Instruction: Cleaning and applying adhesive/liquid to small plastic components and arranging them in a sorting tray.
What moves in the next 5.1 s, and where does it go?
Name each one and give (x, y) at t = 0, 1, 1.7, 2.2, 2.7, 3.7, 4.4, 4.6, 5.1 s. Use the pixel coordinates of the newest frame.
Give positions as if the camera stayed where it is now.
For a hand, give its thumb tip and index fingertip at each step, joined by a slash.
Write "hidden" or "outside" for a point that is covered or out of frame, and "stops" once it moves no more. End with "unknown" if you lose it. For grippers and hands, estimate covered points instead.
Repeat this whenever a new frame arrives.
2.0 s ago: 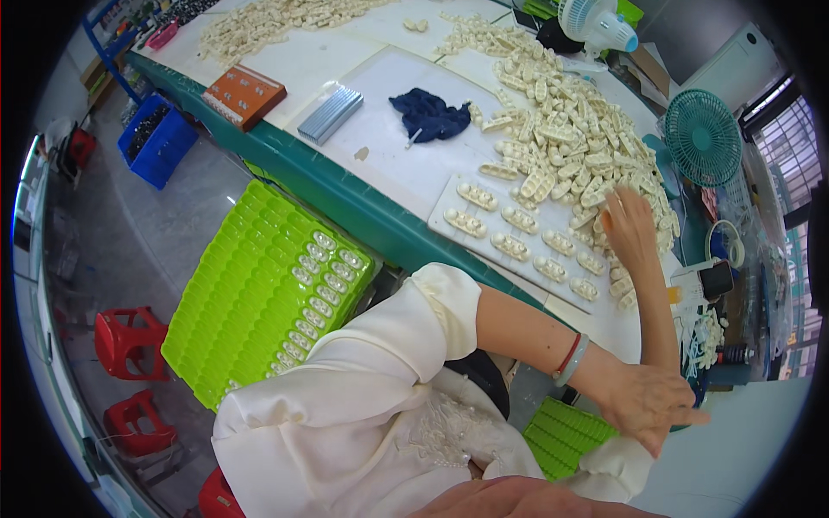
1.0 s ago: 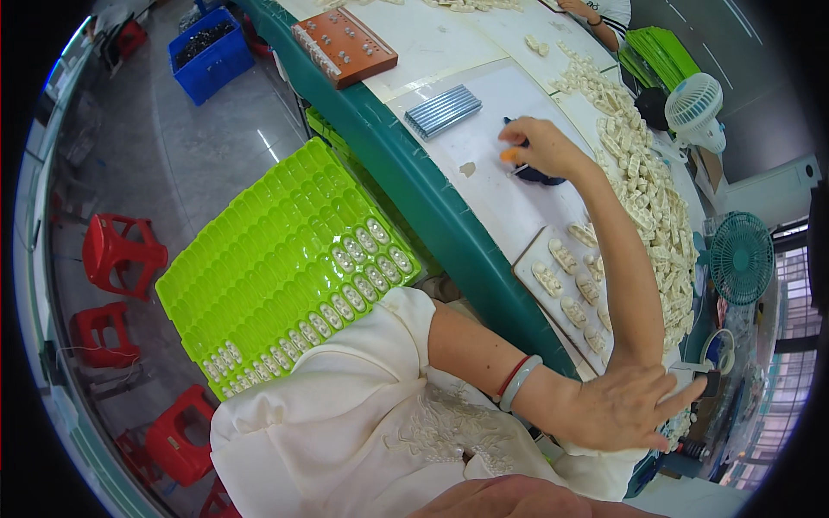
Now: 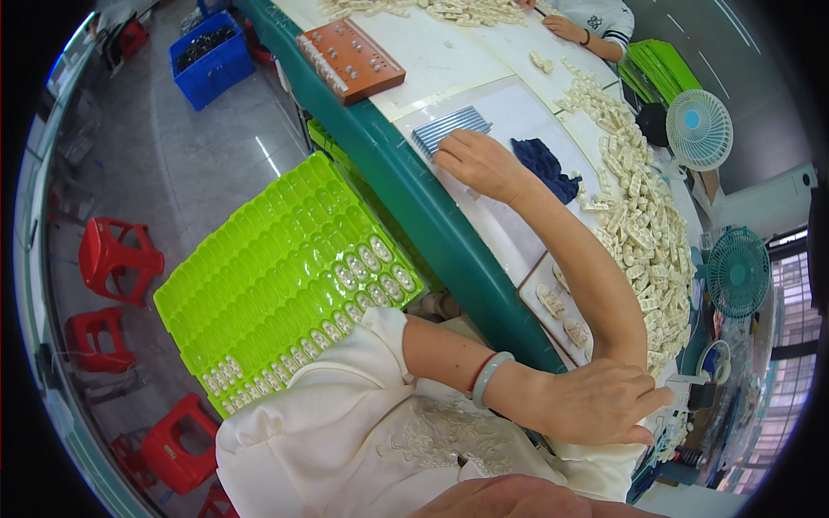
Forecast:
long silver rod of stacked magnets: (437, 150) (555, 168) (642, 202) (689, 281) (577, 378) (639, 337) (641, 345) (641, 339) (639, 339)
left hand: (634, 442)/(664, 392) (645, 476)/(671, 430) outside/(643, 480) outside (610, 403)/(618, 395) (633, 348)/(631, 345) (631, 359)/(637, 353) (640, 346)/(642, 339) (633, 353)/(636, 344)
right hand: (449, 167)/(451, 164) (572, 141)/(576, 135) (701, 161)/(695, 154) (765, 250)/(757, 247) (622, 397)/(618, 392) (612, 369)/(617, 358) (629, 363)/(625, 355) (631, 359)/(627, 364) (623, 359)/(621, 363)

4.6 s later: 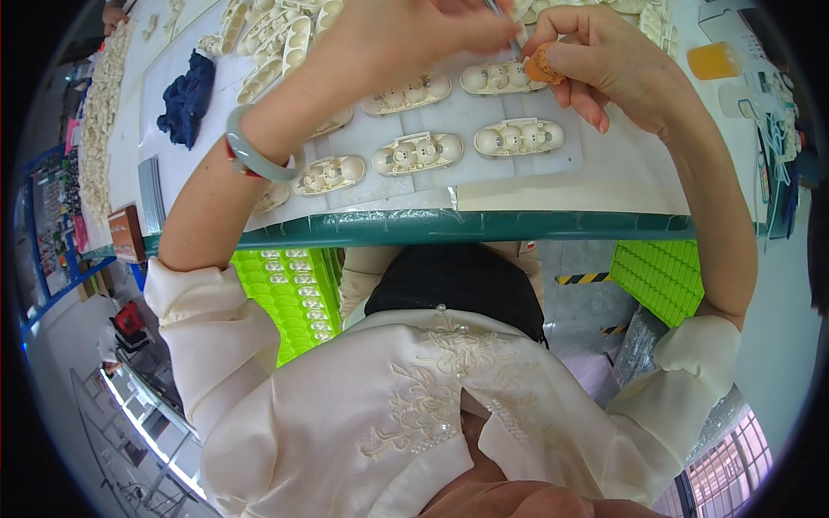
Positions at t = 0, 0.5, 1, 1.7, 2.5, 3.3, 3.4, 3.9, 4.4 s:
long silver rod of stacked magnets: (494, 8) (477, 16) (479, 28) (375, 32) (399, 37) (396, 39) (392, 42) hidden hidden
left hand: (508, 20)/(497, 4) (500, 51)/(489, 28) (502, 65)/(497, 39) (417, 69)/(403, 58) (423, 75)/(414, 53) (417, 80)/(409, 65) (414, 84)/(407, 70) (397, 34)/(386, 30) (380, 2)/(375, 4)
right hand: (535, 56)/(542, 69) (535, 63)/(544, 70) (526, 59)/(524, 64) (510, 58)/(520, 70) (534, 55)/(521, 60) (430, 74)/(443, 87) (443, 64)/(452, 77) (435, 67)/(448, 76) (435, 71)/(457, 78)

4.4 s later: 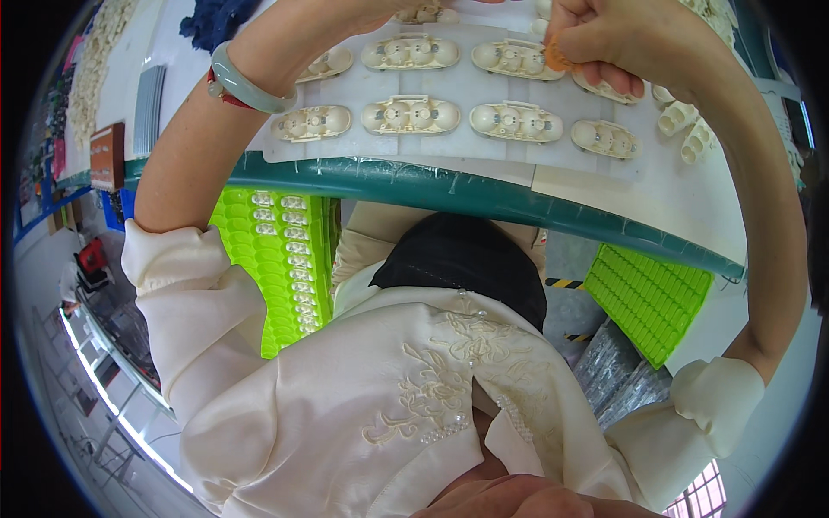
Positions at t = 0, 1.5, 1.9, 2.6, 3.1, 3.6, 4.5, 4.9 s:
long silver rod of stacked magnets: hidden hidden hidden outside outside (223, 60) (232, 87) outside
left hand: outside outside outside (511, 5)/outside outside (331, 78)/(311, 46) (332, 109)/(317, 81) (599, 32)/(585, 19)
right hand: (563, 54)/(582, 69) (569, 98)/(578, 102) (532, 57)/(541, 61) (568, 70)/(573, 80) (564, 55)/(568, 59) (537, 47)/(563, 48) (601, 43)/(606, 52) (651, 112)/(643, 75)

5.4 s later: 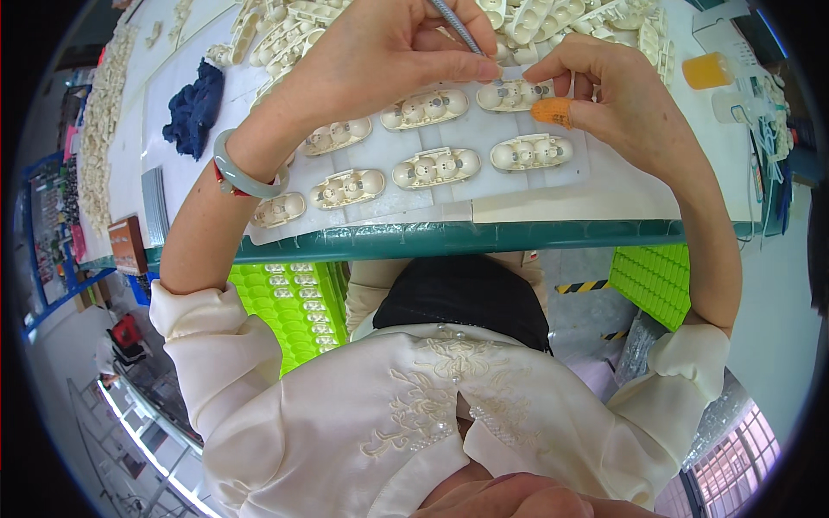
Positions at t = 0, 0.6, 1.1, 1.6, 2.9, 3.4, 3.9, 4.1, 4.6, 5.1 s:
long silver rod of stacked magnets: (451, 18) (467, 18) (479, 19) (467, 22) (316, 27) (254, 66) (357, 37) (369, 31) (334, 35) (340, 40)
left hand: (479, 72)/(476, 58) (485, 69)/(482, 49) (500, 71)/(498, 55) (500, 83)/(496, 65) (349, 58)/(343, 42) (334, 115)/(330, 97) (398, 106)/(393, 92) (411, 98)/(405, 87) (398, 102)/(390, 88) (397, 102)/(389, 88)
right hand: (549, 111)/(544, 83) (549, 112)/(541, 85) (548, 110)/(542, 84) (547, 110)/(538, 84) (520, 84)/(531, 91) (530, 82)/(548, 90) (552, 83)/(548, 84) (545, 81)/(541, 82) (524, 86)/(533, 90) (520, 51)/(526, 61)

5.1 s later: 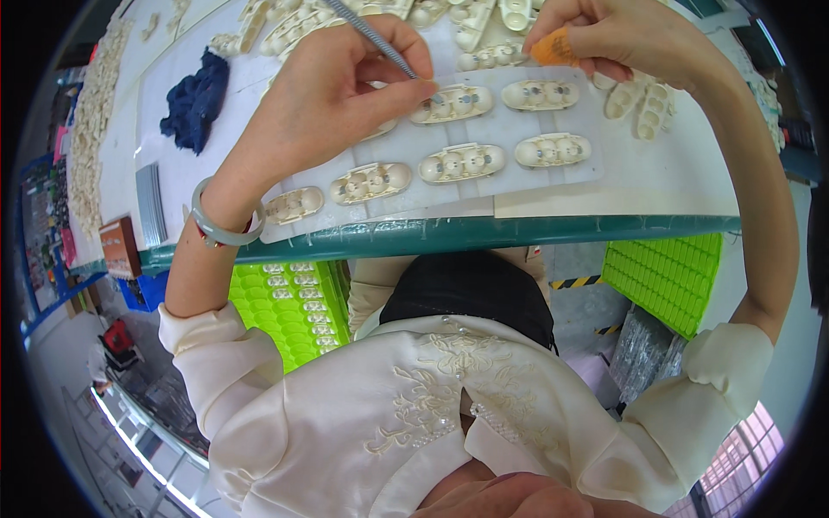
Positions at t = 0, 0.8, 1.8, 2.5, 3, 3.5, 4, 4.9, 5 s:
long silver rod of stacked magnets: (365, 30) (424, 47) hidden (328, 71) (342, 65) (351, 67) (332, 75) (298, 92) (296, 91)
left hand: (422, 96)/(414, 82) (431, 98)/(431, 81) (340, 29)/(315, 21) (363, 110)/(355, 89) (378, 111)/(356, 91) (367, 120)/(363, 103) (306, 75)/(287, 68) (337, 129)/(331, 117) (335, 131)/(329, 119)
right hand: (545, 53)/(546, 63) (461, 82)/(471, 96) (457, 86)/(472, 94) (488, 77)/(477, 79) (500, 75)/(477, 79) (384, 110)/(395, 120) (370, 107)/(393, 117) (360, 103)/(376, 104) (354, 107)/(369, 109)

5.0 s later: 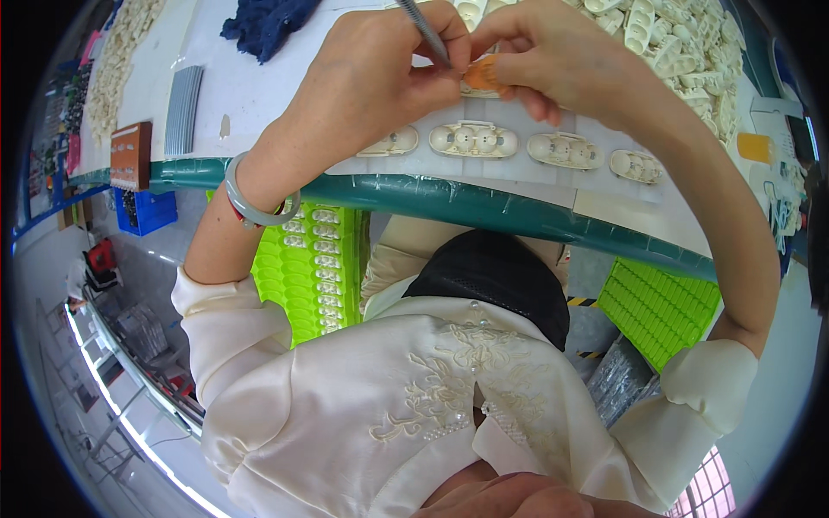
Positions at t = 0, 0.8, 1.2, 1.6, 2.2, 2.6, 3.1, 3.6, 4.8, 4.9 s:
long silver rod of stacked magnets: (421, 23) (345, 28) (352, 17) (368, 24) (347, 37) (332, 46) (338, 42) (329, 43) (247, 115) (234, 123)
left hand: (446, 77)/(446, 63) (387, 73)/(380, 62) (391, 65)/(382, 56) (393, 70)/(379, 49) (356, 47)/(341, 33) (362, 73)/(350, 61) (358, 69)/(350, 58) (357, 78)/(351, 64) (296, 112)/(306, 103) (277, 122)/(283, 112)
right hand: (487, 60)/(490, 69) (492, 64)/(482, 65) (496, 66)/(484, 64) (503, 62)/(486, 62) (409, 57)/(425, 71) (410, 58)/(417, 65) (406, 65)/(412, 68) (383, 53)/(389, 71) (387, 61)/(384, 68) (382, 59)/(379, 68)

